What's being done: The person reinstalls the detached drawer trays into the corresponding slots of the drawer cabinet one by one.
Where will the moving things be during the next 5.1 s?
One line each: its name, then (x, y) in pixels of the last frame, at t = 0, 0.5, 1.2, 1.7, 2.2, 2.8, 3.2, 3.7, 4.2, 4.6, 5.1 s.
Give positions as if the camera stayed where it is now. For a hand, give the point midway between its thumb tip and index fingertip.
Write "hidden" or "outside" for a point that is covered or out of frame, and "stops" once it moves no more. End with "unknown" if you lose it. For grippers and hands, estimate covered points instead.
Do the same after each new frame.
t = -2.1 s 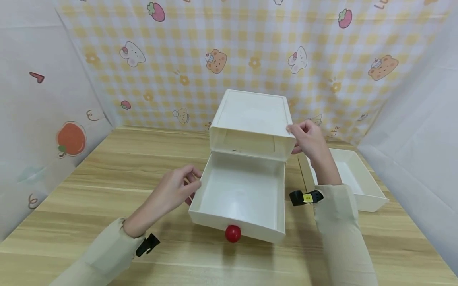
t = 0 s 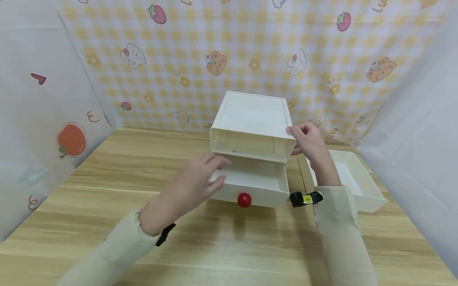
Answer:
white drawer tray with red knob: (248, 183) (249, 183) (249, 182) (250, 179) (252, 176) (251, 175) (249, 176) (249, 175) (250, 173) stops
left hand: (225, 173) (237, 189) (237, 185) (239, 180) (240, 174) (238, 170) (237, 182) (241, 185) (241, 181) (241, 179) (242, 176)

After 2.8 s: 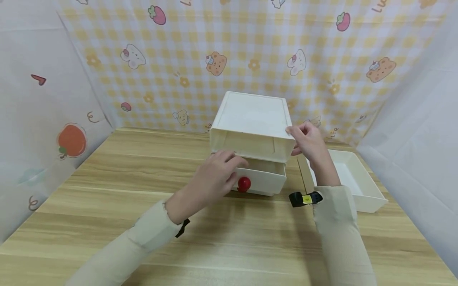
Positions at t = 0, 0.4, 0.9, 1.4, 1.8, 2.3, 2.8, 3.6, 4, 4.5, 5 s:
left hand: (238, 170) (237, 183) (241, 185) (241, 181) (241, 179) (242, 176) (242, 173) (243, 172) (242, 161) (224, 110) (220, 109)

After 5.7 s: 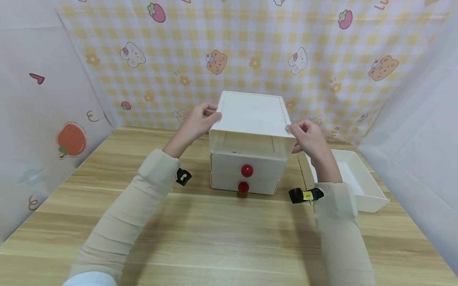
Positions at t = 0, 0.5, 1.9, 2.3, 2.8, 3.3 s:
left hand: (218, 110) (213, 112) (208, 116) stops
right hand: (288, 128) (284, 125) (307, 122) (373, 149) (405, 177) (384, 192)

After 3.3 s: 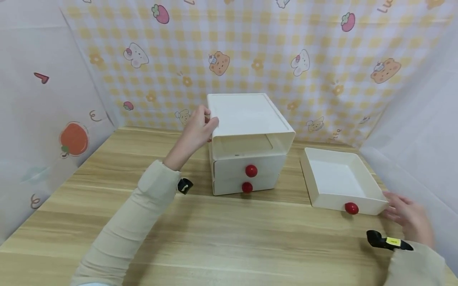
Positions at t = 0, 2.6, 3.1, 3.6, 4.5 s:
white drawer tray with red knob: (342, 180) (338, 189) (336, 193) (333, 198) (286, 190)
white drawer cabinet: (248, 141) (248, 142) (248, 142) (248, 142) (245, 131)
right hand: (386, 194) (393, 205) unknown

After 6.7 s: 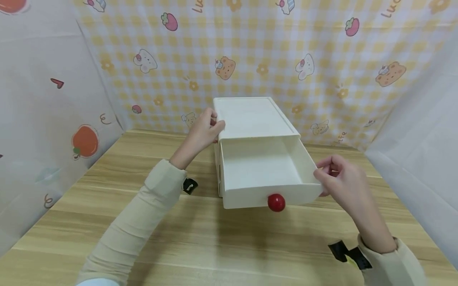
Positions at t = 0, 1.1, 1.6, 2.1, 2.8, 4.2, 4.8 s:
white drawer tray with red knob: (268, 172) (264, 162) (264, 161) (264, 161) (261, 161) (259, 156) (258, 153)
white drawer cabinet: (253, 132) (253, 139) (253, 140) stops
right hand: (316, 170) (304, 150) (302, 144) (296, 144) (280, 164) (275, 154) (271, 146)

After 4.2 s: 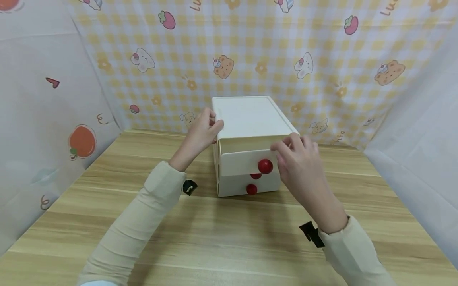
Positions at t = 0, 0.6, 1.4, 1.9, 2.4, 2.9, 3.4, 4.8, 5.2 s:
white drawer tray with red knob: (258, 156) (257, 153) (257, 148) (260, 144) stops
left hand: (216, 120) (216, 120) (216, 119) (217, 118) (219, 140) (219, 148) (216, 149) (216, 140) (217, 138)
right hand: (275, 154) (271, 146) (271, 139) (282, 135) (287, 146) (289, 150) stops

